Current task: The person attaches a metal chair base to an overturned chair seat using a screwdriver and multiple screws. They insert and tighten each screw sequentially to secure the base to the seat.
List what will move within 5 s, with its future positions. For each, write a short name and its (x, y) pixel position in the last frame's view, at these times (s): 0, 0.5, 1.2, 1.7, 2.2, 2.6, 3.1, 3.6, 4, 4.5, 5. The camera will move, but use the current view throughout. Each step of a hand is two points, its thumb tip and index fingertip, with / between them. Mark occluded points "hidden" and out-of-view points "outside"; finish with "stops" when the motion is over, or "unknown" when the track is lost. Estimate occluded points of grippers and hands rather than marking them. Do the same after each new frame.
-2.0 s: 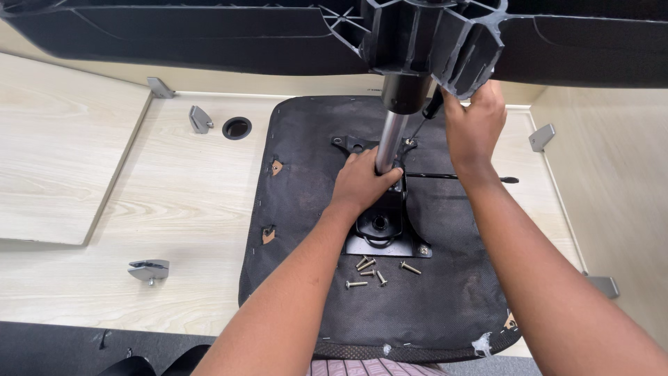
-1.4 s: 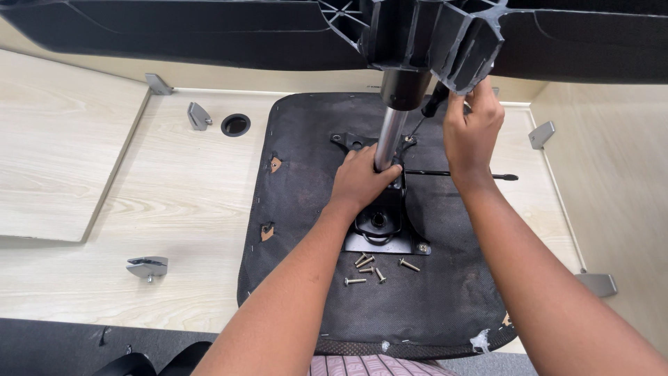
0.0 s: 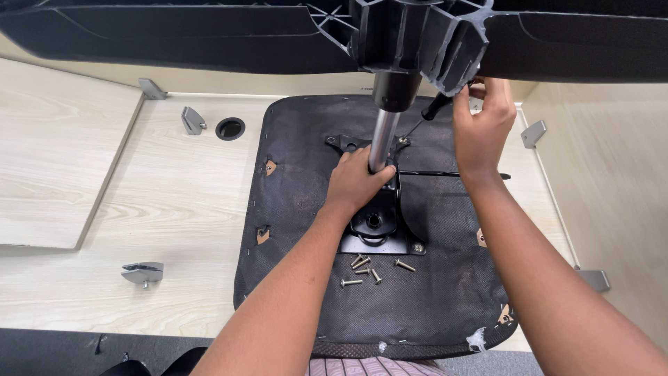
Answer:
right hand: (464, 87)/(464, 74) (465, 93)/(458, 96) (462, 87)/(459, 78) (458, 78)/(458, 71) (453, 81)/(456, 80) (455, 75)/(461, 67) (449, 83)/(457, 77) (456, 82)/(471, 58) (447, 80)/(456, 77) (440, 82)/(444, 84) (447, 86)/(447, 85)

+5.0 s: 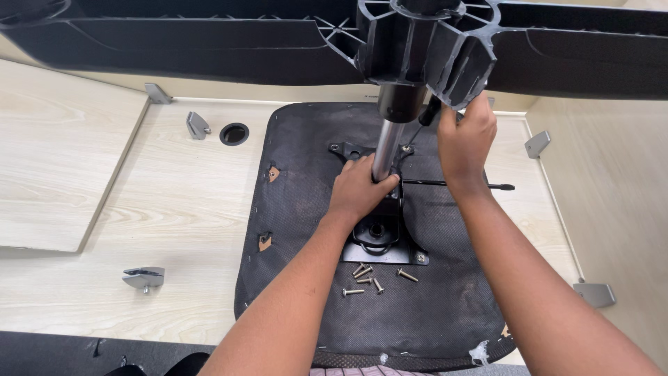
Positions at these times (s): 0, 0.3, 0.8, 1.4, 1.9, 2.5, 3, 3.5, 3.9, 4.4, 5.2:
left hand: (396, 178)/(384, 171) (397, 179)/(383, 170) (396, 178)/(383, 171) (397, 178)/(383, 172) (397, 178)/(384, 174) (397, 178)/(383, 173) (397, 179)/(384, 172) (396, 178)/(383, 172) (397, 177)/(383, 170) (396, 177)/(383, 172) (364, 171)/(388, 154)

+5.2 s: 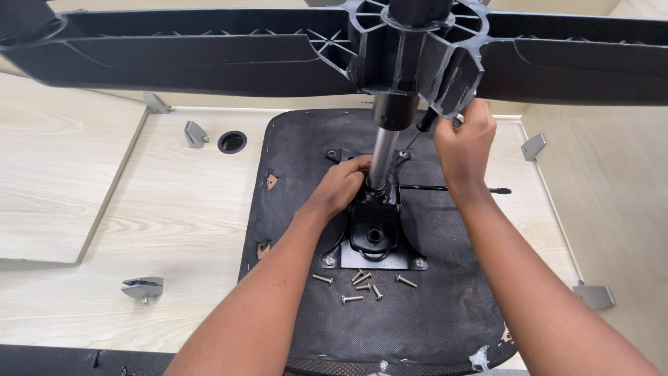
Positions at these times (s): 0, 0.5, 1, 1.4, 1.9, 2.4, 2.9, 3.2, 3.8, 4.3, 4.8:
black-handled screwdriver: (424, 124) (425, 124) (423, 121) (428, 124) (450, 129) (445, 173) (438, 182) (437, 184) (435, 184) stops
left hand: (360, 175)/(384, 157) (374, 163)/(404, 145) (371, 164)/(396, 149) (366, 167)/(399, 148) (364, 171)/(398, 149) (369, 145)/(379, 128) (335, 229)/(336, 223) (348, 289)/(339, 273) (341, 285)/(348, 271) (356, 288)/(350, 270) (356, 283)/(350, 271)
right hand: (447, 105)/(452, 107) (439, 105)/(456, 106) (441, 107)/(453, 99) (453, 112)/(474, 90) (498, 100)/(516, 97) (472, 118)/(459, 118) (454, 121)/(442, 123) (452, 123)/(440, 124) (448, 124)/(435, 124) stops

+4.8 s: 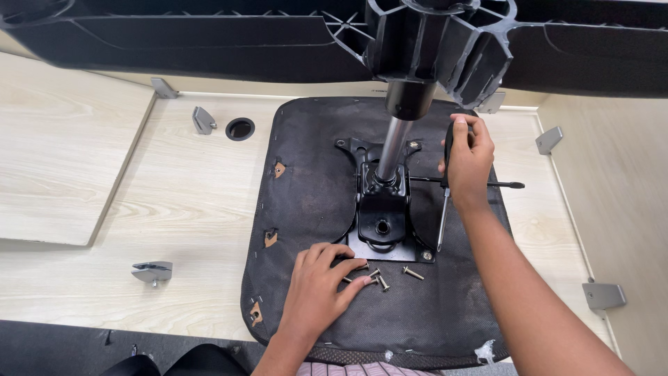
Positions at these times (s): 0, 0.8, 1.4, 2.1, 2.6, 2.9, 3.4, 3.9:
silver screw: (363, 265) (331, 198) (336, 141) (340, 139) (344, 139) (341, 139) (345, 138) (339, 143)
left hand: (366, 279)/(360, 267) (335, 203)/(324, 179) (337, 140)/(336, 133) (341, 142)/(340, 133) (345, 140)/(343, 133) (338, 141)/(340, 132) (343, 139)/(336, 136) (337, 132)/(331, 120)
right hand: (461, 118)/(448, 122) (461, 123)/(445, 118) (458, 126)/(443, 121) (454, 124)/(440, 123) (454, 124)/(440, 121) (453, 124)/(439, 122) (454, 124)/(439, 122) (480, 110)/(467, 109)

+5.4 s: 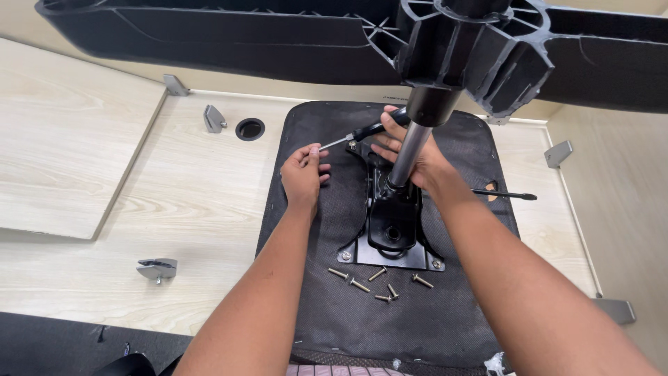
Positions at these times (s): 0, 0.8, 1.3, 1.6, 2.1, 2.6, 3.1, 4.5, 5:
black-handled screwdriver: (360, 134) (383, 117) (395, 117) (402, 121) (391, 114) (374, 112) (375, 111) (338, 110) (332, 108)
left hand: (316, 149)/(321, 147) (351, 172)/(315, 132) (350, 170)/(348, 141) (350, 173)/(352, 143) (349, 173)/(352, 144) (349, 174)/(351, 145) (357, 142)/(351, 125) (350, 99)/(337, 99) (335, 99)/(323, 90)
right hand: (382, 118)/(388, 113) (407, 97)/(404, 105) (425, 100)/(420, 104) (442, 120)/(442, 117) (404, 93)/(399, 106) (377, 90)/(387, 92) (376, 91)/(390, 102) (397, 127)/(392, 125) (406, 157)/(403, 151)

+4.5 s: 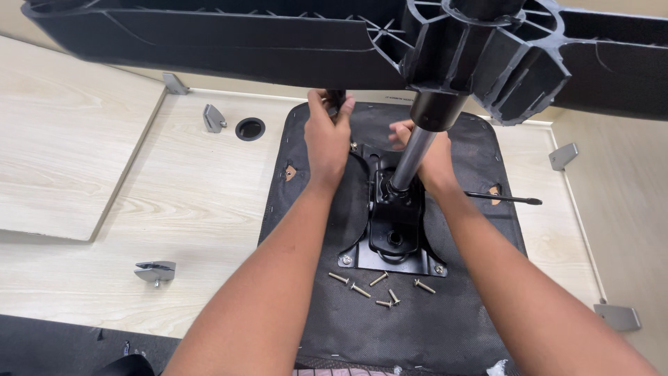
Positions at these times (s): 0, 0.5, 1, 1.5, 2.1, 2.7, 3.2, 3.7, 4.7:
black-handled screwdriver: (337, 110) (330, 107) (331, 107) (332, 107) (324, 109) (332, 108) (331, 109) (348, 107) (354, 104)
left hand: (350, 99)/(335, 98) (334, 98)/(322, 89) (335, 100)/(320, 90) (335, 101)/(322, 95) (327, 103)/(312, 98) (334, 97)/(317, 87) (338, 94)/(318, 93) (355, 96)/(338, 88) (365, 93)/(358, 87)
right hand: (397, 126)/(392, 125) (406, 157)/(403, 150) stops

